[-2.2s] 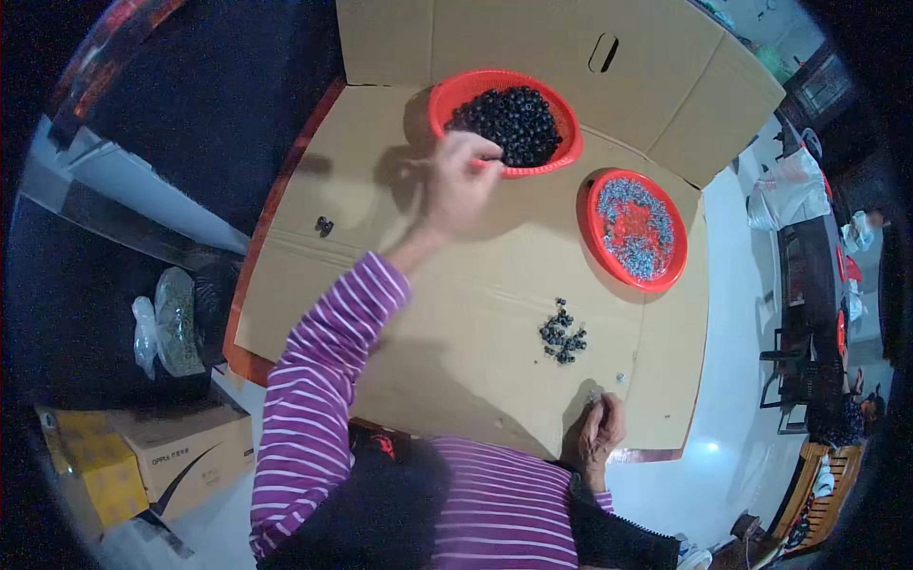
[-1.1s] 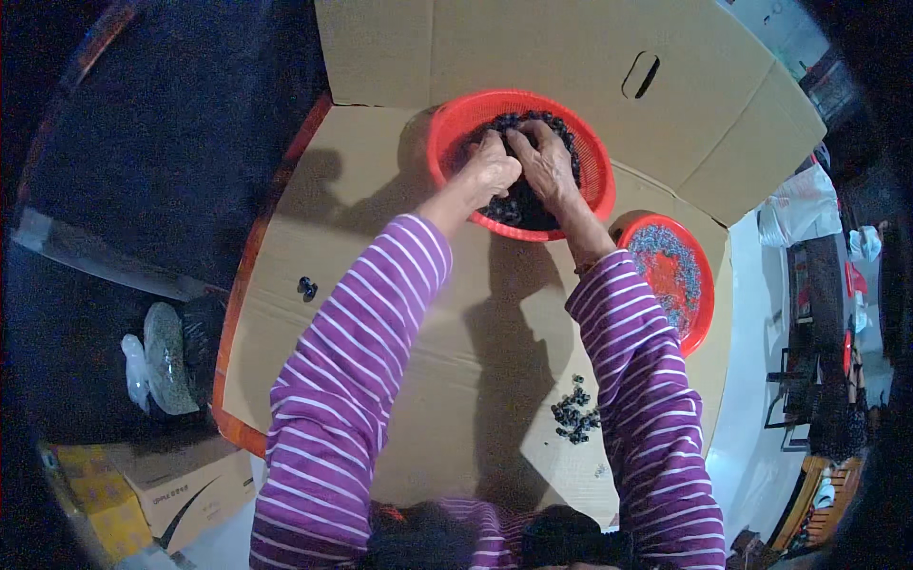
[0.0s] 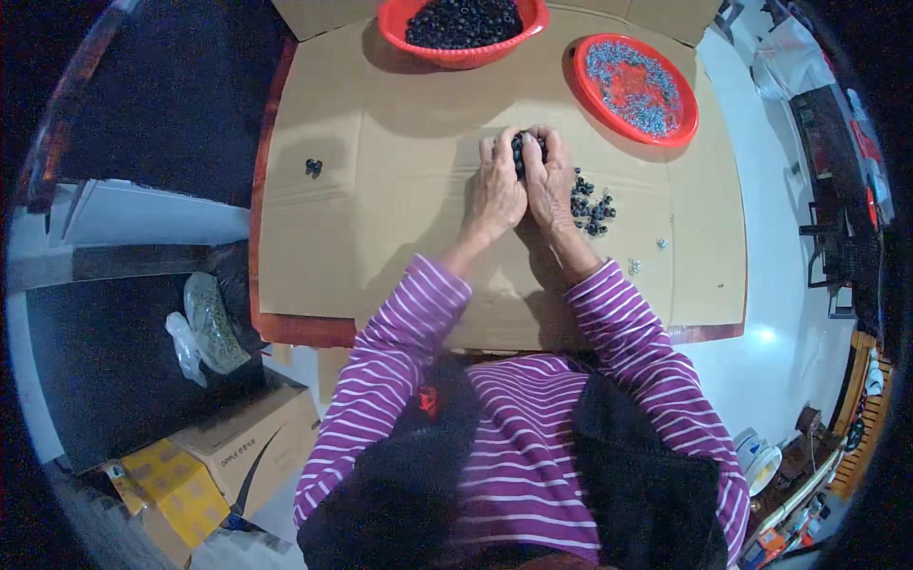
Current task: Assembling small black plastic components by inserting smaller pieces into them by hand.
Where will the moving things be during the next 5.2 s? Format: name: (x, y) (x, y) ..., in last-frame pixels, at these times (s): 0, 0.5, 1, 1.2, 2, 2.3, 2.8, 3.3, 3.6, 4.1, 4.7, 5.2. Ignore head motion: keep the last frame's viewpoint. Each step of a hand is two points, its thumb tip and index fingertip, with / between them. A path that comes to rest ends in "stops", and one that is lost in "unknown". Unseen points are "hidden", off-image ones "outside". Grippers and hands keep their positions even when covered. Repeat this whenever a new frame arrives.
handful of black plastic caps: (525, 151) (514, 159) (516, 162) (519, 167) stops
round black plastic cap: hidden hidden hidden hidden (528, 247) (528, 247) (528, 247) (528, 247) (528, 247) (548, 245) (571, 243) (563, 240)
left hand: (530, 165)/(512, 133) (525, 178)/(512, 138) (529, 182)/(513, 140) (535, 180)/(516, 140) (486, 135)/(461, 106) (489, 122)/(466, 97) (497, 164)/(482, 135) (514, 282)/(515, 254) (530, 259)/(528, 236) (534, 253)/(539, 242) (550, 247)/(558, 231) (543, 243)/(554, 227)
right hand: (529, 139)/(530, 135) (527, 135)/(526, 133) (525, 142)/(526, 136) (527, 149)/(526, 138) (520, 70)/(517, 55) (524, 98)/(520, 82) (668, 231)/(661, 216) (608, 356)/(608, 350) (643, 282)/(649, 266) (622, 266)/(626, 253) (632, 261)/(637, 247) (637, 264)/(639, 257)

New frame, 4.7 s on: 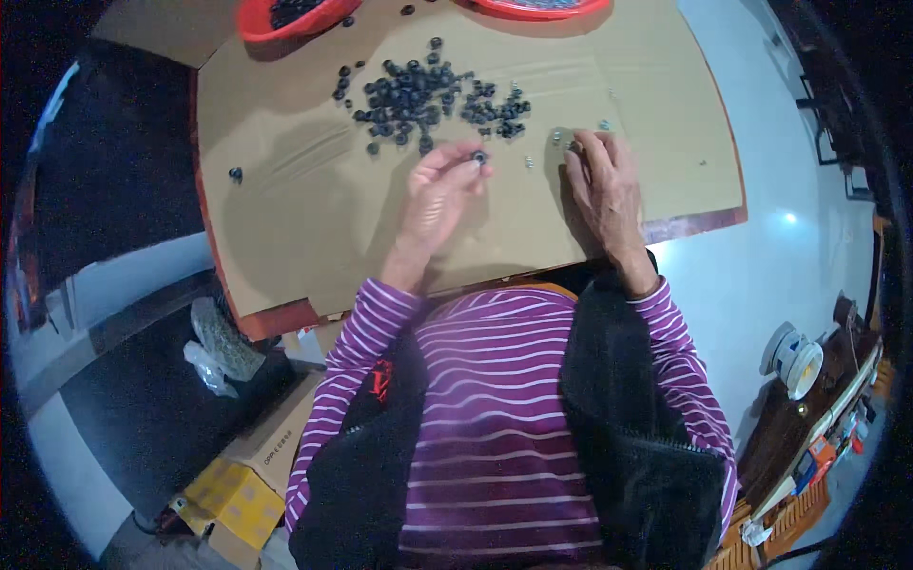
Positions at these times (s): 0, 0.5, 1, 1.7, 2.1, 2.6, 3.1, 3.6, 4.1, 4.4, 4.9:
round black plastic cap: (479, 157) (466, 156) (489, 185) (506, 194) (490, 190) (475, 195) (483, 196) (496, 207) (506, 224) (501, 236) (449, 188)
small metal spring: hidden hidden (572, 170) (573, 171) (575, 169) (575, 170) (564, 177) (513, 211) hidden hidden hidden
left hand: (468, 168)/(473, 147) (456, 165)/(466, 144) (472, 190)/(484, 163) (508, 206)/(500, 181) (489, 203)/(491, 175) (464, 201)/(476, 179) (469, 201)/(478, 179) (480, 204)/(491, 186) (496, 221)/(504, 211) (501, 244)/(511, 236) (441, 192)/(455, 181)
right hand: (579, 156)/(578, 139) (587, 159)/(585, 150) (583, 176)/(583, 167) (580, 175)/(580, 169) (581, 174)/(583, 167) (581, 172)/(581, 166) (575, 183)/(574, 170) (525, 218)/(529, 210) (519, 235)/(527, 216) (510, 255)/(520, 234) (504, 134)/(497, 122)

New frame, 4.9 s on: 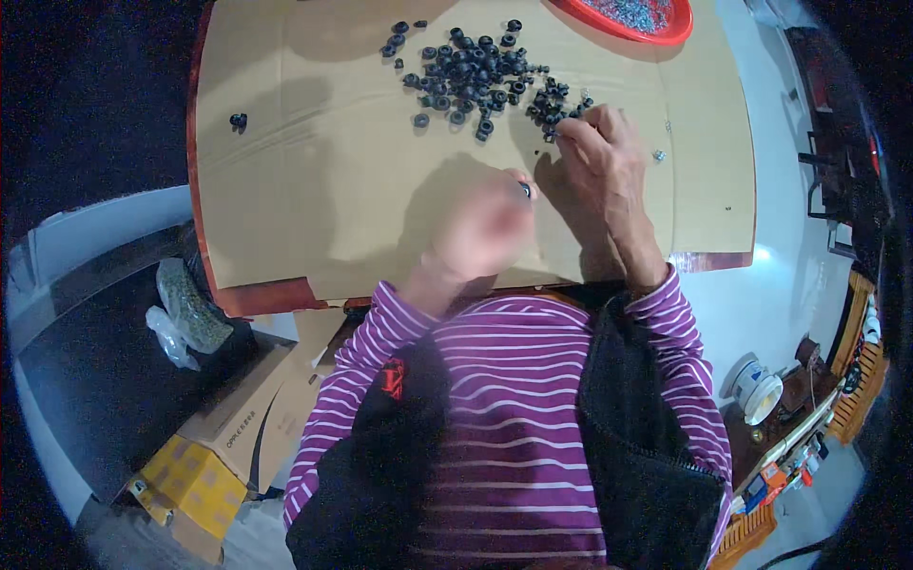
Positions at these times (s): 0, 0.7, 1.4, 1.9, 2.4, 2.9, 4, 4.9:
round black plastic cap: (524, 190) (541, 198) (592, 233) (592, 237) (599, 247) (606, 250) (592, 275) hidden
small black plastic insert: hidden (590, 196) (628, 232) (617, 242) (617, 256) (615, 259) hidden hidden
left hand: (499, 188)/(514, 179) (520, 191)/(536, 180) (576, 224)/(591, 208) (571, 226)/(587, 213) (582, 236)/(592, 223) (590, 242)/(598, 228) (585, 258)/(590, 225) (427, 206)/(427, 191)
right hand: (567, 141)/(566, 128) (596, 204)/(598, 185) (626, 245)/(636, 224) (619, 254)/(626, 234) (615, 262)/(633, 253) (612, 264)/(632, 253) (592, 297)/(605, 265) (578, 208)/(579, 193)

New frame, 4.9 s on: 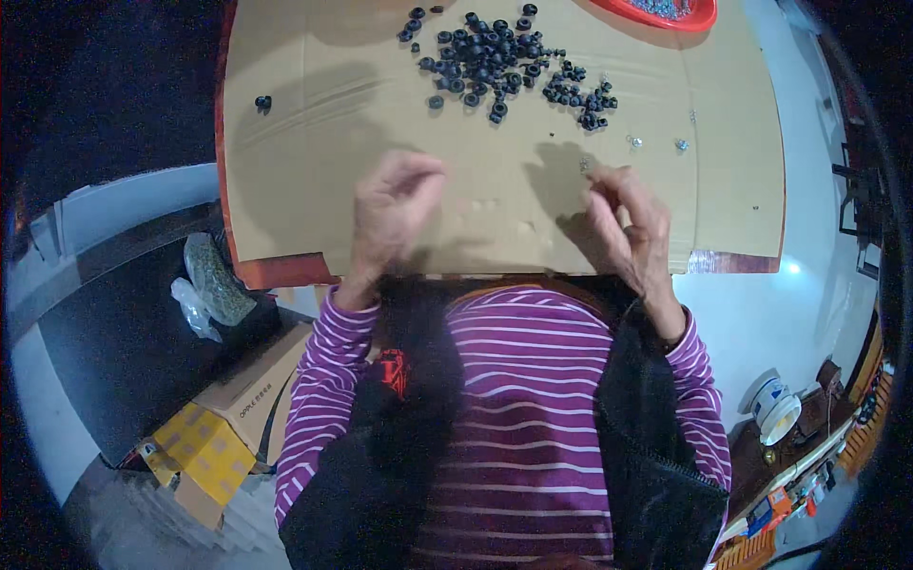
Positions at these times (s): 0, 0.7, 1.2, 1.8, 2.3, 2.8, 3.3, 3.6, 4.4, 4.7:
round black plastic cap: (498, 111) (507, 108) (514, 105) (564, 153) (595, 180) (600, 192) (600, 203) (595, 198) (606, 215) (603, 223)
small metal spring: (585, 165) (585, 165) (606, 168) (631, 173) (653, 195) (650, 209) (644, 224) (638, 222) (629, 224) hidden
left hand: (440, 187)/(441, 172) (501, 112)/(493, 100) (501, 106)/(507, 94) (547, 155)/(560, 136) (576, 178)/(594, 162) (580, 190)/(597, 173) (583, 202)/(598, 176) (579, 194)/(591, 180) (588, 209)/(599, 194) (585, 214)/(596, 203)
right hand: (593, 196)/(594, 179) (613, 177)/(618, 163) (607, 168)/(612, 157) (629, 179)/(630, 168) (648, 202)/(650, 184) (640, 221)/(649, 204) (636, 233)/(643, 219) (632, 232)/(639, 217) (615, 234)/(630, 232) (609, 241)/(624, 236)

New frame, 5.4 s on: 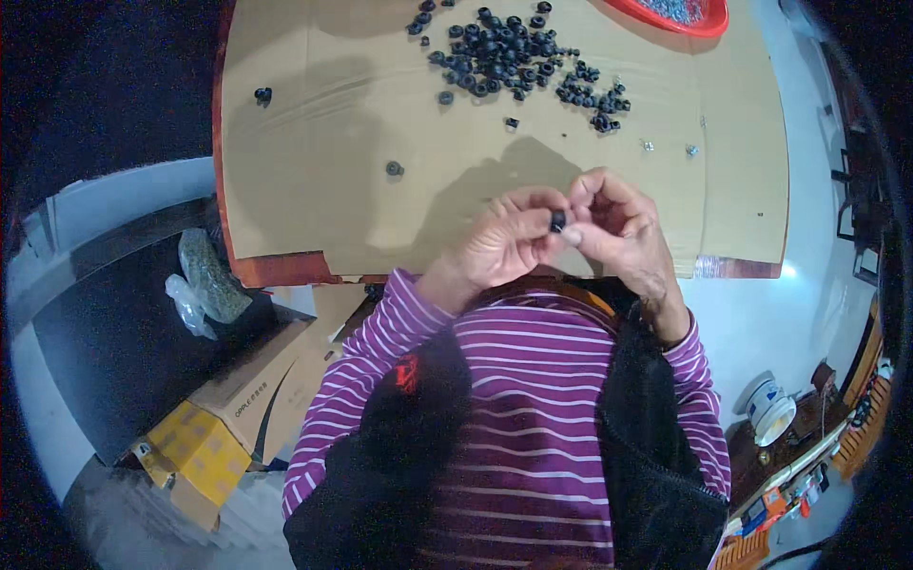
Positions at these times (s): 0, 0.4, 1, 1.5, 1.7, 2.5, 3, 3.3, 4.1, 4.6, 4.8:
round black plastic cap: (558, 221) (481, 174) (566, 191) (628, 227) (635, 232) (637, 243) (626, 241) (608, 251) (552, 360) hidden hidden
small black plastic insert: (511, 124) (518, 124) (600, 191) (641, 230) (648, 242) (635, 247) (625, 246) hidden hidden hidden hidden
left hand: (546, 217)/(560, 209) (469, 176)/(482, 160) (540, 182)/(559, 168) (594, 213)/(613, 198) (603, 214)/(621, 202) (609, 228)/(622, 214) (598, 230)/(611, 211) (585, 237)/(595, 226) (543, 361)/(561, 322) (403, 177)/(399, 168) (379, 152)/(377, 145)
right hand: (560, 236)/(574, 212) (527, 129)/(527, 112) (605, 202)/(605, 180) (642, 242)/(652, 227) (647, 252)/(661, 238) (638, 252)/(656, 242) (628, 250)/(645, 242) (616, 260)/(630, 246) (555, 370)/(556, 347) (537, 204)/(529, 180) (471, 118)/(457, 95)

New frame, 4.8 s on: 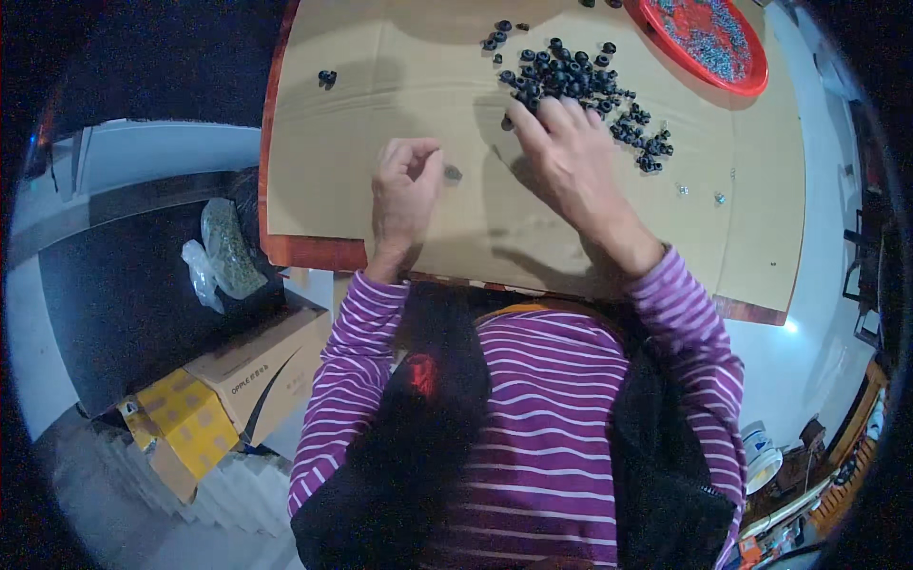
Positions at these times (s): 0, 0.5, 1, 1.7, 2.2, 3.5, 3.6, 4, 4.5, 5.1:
round black plastic cap: (508, 123) (589, 164) (632, 237) (631, 234) (625, 255) (601, 217) (602, 216) (605, 214) (646, 248) (647, 260)
small metal spring: (682, 190) (682, 190) (682, 190) (682, 190) (682, 190) hidden hidden (668, 204) (673, 251) (658, 270)
left hand: (435, 156)/(433, 148) (472, 158)/(464, 137) (607, 225)/(628, 216) (612, 225)/(632, 223) (609, 251)/(628, 242) (590, 216)/(598, 208) (590, 219)/(599, 212) (590, 214)/(602, 207) (634, 249)/(646, 236) (637, 261)/(647, 247)
right hand: (530, 139)/(522, 116) (583, 180)/(587, 163) (628, 245)/(641, 222) (630, 257)/(644, 229) (628, 266)/(639, 247) (681, 196)/(685, 185) (686, 199)/(688, 189) (680, 211)/(675, 200) (681, 258)/(680, 244) (663, 282)/(670, 277)

